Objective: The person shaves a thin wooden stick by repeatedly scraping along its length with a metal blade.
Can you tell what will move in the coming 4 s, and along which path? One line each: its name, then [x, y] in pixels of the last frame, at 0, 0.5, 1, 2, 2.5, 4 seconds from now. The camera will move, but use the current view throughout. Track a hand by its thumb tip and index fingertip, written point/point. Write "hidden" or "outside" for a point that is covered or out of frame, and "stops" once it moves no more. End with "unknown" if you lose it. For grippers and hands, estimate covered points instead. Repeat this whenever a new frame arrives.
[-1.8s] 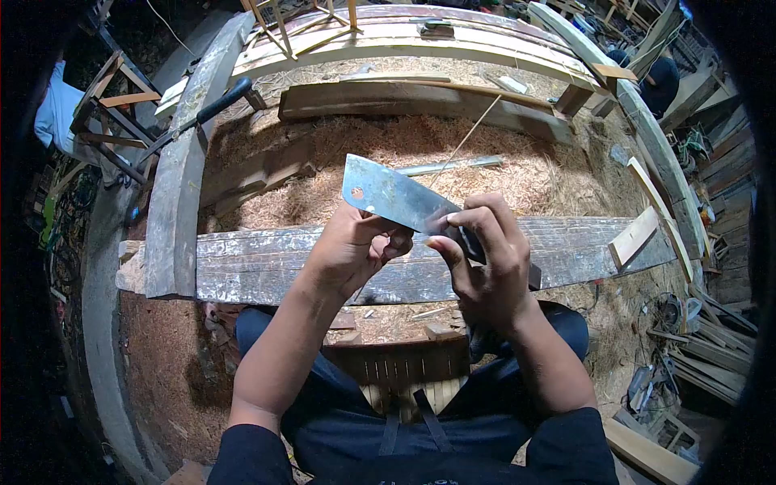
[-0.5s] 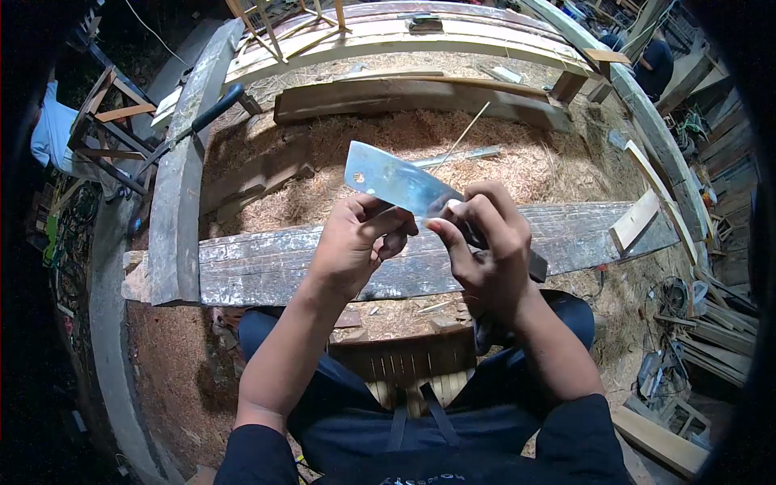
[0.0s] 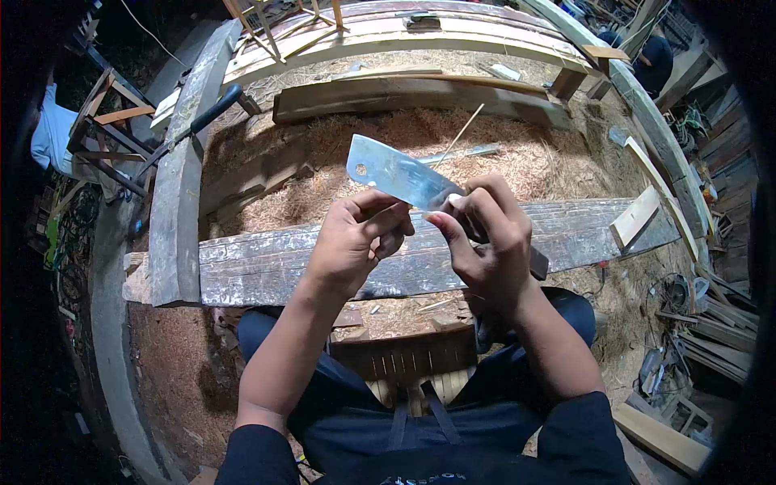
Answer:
metal blade with dark handle: [430, 190] [421, 203] [415, 209] [413, 216] [412, 210] [517, 155]
thin wooden stick: [439, 161] [430, 174] [424, 179] [423, 187] [421, 184] [438, 205]
left hand: [400, 207]/[403, 212] [404, 218]/[402, 215] [394, 217]/[393, 208] [385, 209]/[391, 210] [389, 211]/[390, 209] [423, 218]/[428, 215]
right hand: [432, 218]/[458, 215] [427, 230]/[452, 223] [423, 235]/[449, 225] [418, 245]/[446, 237] [419, 236]/[445, 228] [486, 161]/[484, 165]

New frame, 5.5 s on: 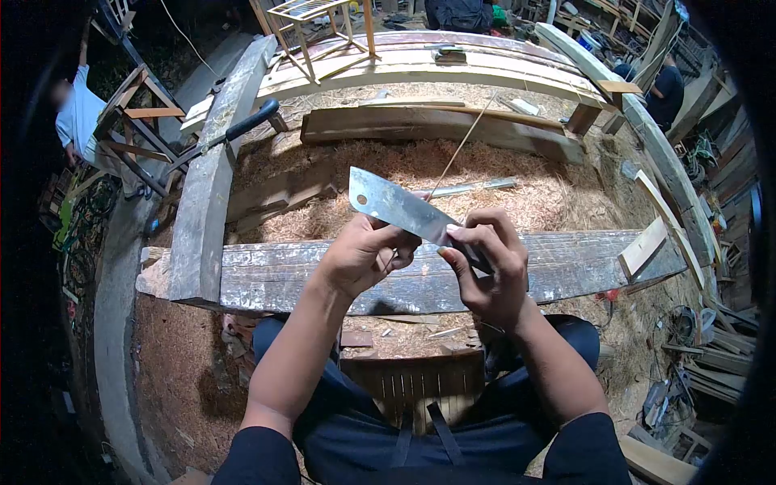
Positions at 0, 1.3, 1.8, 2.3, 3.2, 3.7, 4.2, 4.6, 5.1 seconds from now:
metal blade with dark handle: [429, 223] [434, 223] [442, 215] [445, 206] [434, 223] [515, 184] [431, 230] [432, 231] [450, 206]
thin wooden stick: [433, 192] [449, 186] [452, 179] [459, 179] [455, 201] [440, 203] [447, 203] [448, 203] [463, 179]
left hand: [408, 216]/[416, 210] [408, 223]/[413, 228] [409, 224]/[409, 233] [416, 224]/[420, 226] [418, 231]/[430, 227] [422, 225]/[434, 202] [417, 232]/[430, 219] [415, 235]/[416, 232] [416, 219]/[417, 226]
right hand: [445, 251]/[457, 235] [449, 249]/[463, 235] [451, 245]/[466, 229] [457, 237]/[472, 221] [447, 254]/[461, 241] [530, 190]/[519, 204] [449, 259]/[469, 253] [447, 259]/[467, 260] [461, 235]/[478, 242]

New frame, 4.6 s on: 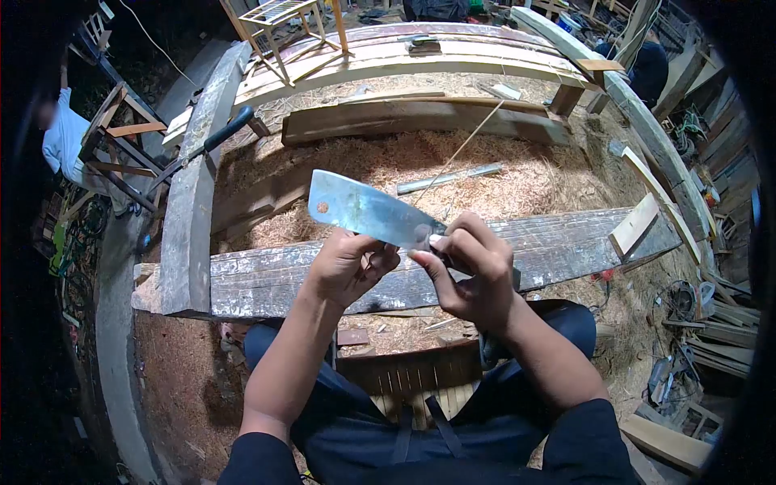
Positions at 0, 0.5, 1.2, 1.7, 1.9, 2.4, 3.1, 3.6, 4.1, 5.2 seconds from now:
metal blade with dark handle: [404, 226] [421, 199] [528, 149] [526, 165] [539, 163] [537, 166] [534, 165] [526, 170] [532, 164] [475, 199]
thin wooden stick: [421, 195] [434, 169] [417, 199] [411, 227] [419, 198] [416, 163] [411, 160] [406, 169] [397, 160] [440, 241]
left hand: [389, 230]/[390, 228] [389, 215]/[391, 222] [390, 225]/[401, 209] [404, 237]/[407, 227] [385, 220]/[384, 217] [332, 174]/[339, 169] [323, 169]/[329, 154] [320, 167]/[322, 150] [298, 166]/[301, 152] [444, 254]/[450, 242]
right hand: [421, 254]/[442, 253] [434, 227]/[453, 233] [533, 151]/[528, 169] [497, 165]/[493, 176] [510, 162]/[506, 161] [508, 155]/[505, 153] [508, 158]/[508, 153] [497, 168]/[495, 169] [511, 159]/[496, 165] [443, 211]/[448, 233]

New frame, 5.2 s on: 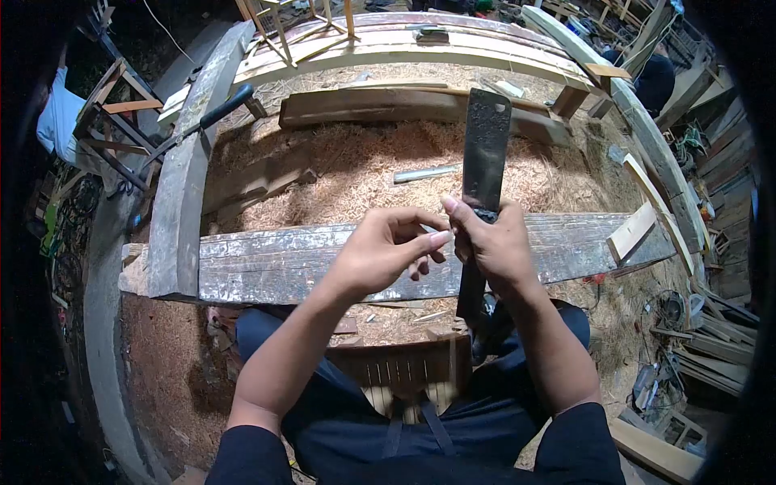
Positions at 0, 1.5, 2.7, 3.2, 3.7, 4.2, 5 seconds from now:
metal blade with dark handle: [483, 192] [420, 228] [434, 213] [424, 226] stops
thin wooden stick: [444, 232] [389, 249] [409, 254] [398, 259] [391, 265] [393, 261] [397, 259]
left hand: [448, 245]/[453, 234] [414, 239]/[415, 258] [429, 236]/[431, 257] [423, 236]/[427, 254] [433, 239]/[435, 254] [425, 235]/[428, 254] [431, 240]/[432, 252]
right hand: [449, 201]/[452, 224] [427, 257]/[452, 217] [430, 249]/[459, 212] [422, 263]/[454, 226] [421, 268]/[455, 228] stops

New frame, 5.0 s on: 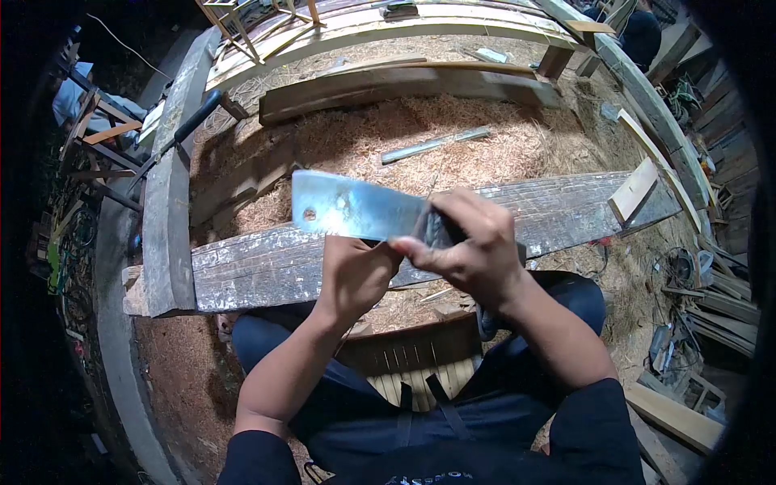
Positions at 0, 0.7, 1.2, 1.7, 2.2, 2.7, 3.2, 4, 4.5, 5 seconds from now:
metal blade with dark handle: [395, 215] [394, 216] [397, 214] [393, 213] [394, 214] [404, 199] [398, 212] [402, 208] [405, 203] [397, 217]
left hand: [407, 224]/[412, 237] [410, 231]/[409, 237] [399, 232]/[406, 227] [397, 239]/[402, 236] [401, 236]/[409, 234] [403, 235]/[411, 229] [399, 247]/[399, 246] [404, 234]/[406, 246] [408, 225]/[406, 241] [401, 230]/[405, 229]
right hand: [395, 255]/[425, 218] [396, 258]/[427, 220] [397, 256]/[432, 215] [398, 250]/[408, 234] [396, 255]/[426, 215] [404, 238]/[436, 206] [405, 248]/[429, 217] [399, 252]/[436, 212] [400, 253]/[437, 208] [394, 256]/[425, 219]

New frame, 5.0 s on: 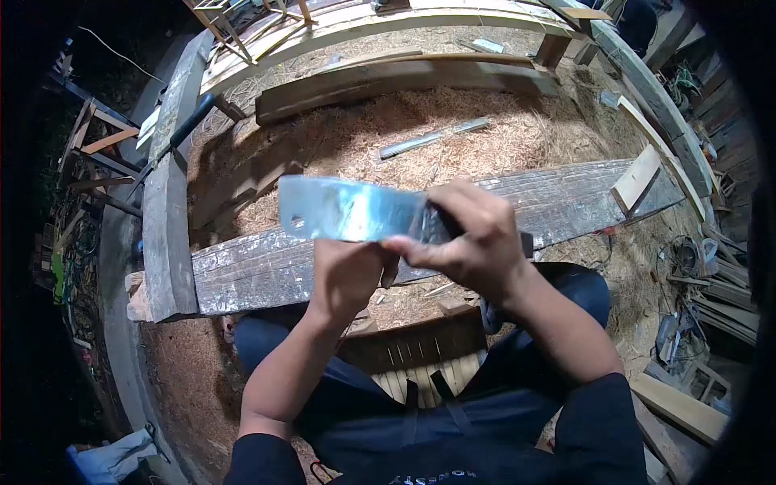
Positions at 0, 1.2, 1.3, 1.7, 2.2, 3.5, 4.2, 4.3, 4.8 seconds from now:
metal blade with dark handle: [390, 215] [398, 195] [385, 221] [388, 216] [392, 213] [399, 143] [346, 164] [348, 165] [357, 161]
thin wooden stick: [364, 247] [376, 235] [363, 253] [364, 250] [364, 247] [363, 220] [332, 292] [334, 294] [345, 295]
left hand: [397, 226]/[401, 226] [401, 226]/[402, 238] [392, 218]/[394, 235] [404, 222]/[401, 239] [398, 228]/[401, 242] [375, 175]/[384, 175] [348, 180]/[357, 184] [346, 182]/[357, 183] [358, 187]/[371, 176]
right hand: [388, 254]/[419, 215] [398, 241]/[435, 201] [392, 255]/[428, 215] [393, 256]/[430, 215] [393, 249]/[433, 212] [407, 136]/[407, 166] [366, 188]/[383, 175] [367, 189]/[383, 177] [376, 183]/[398, 175]

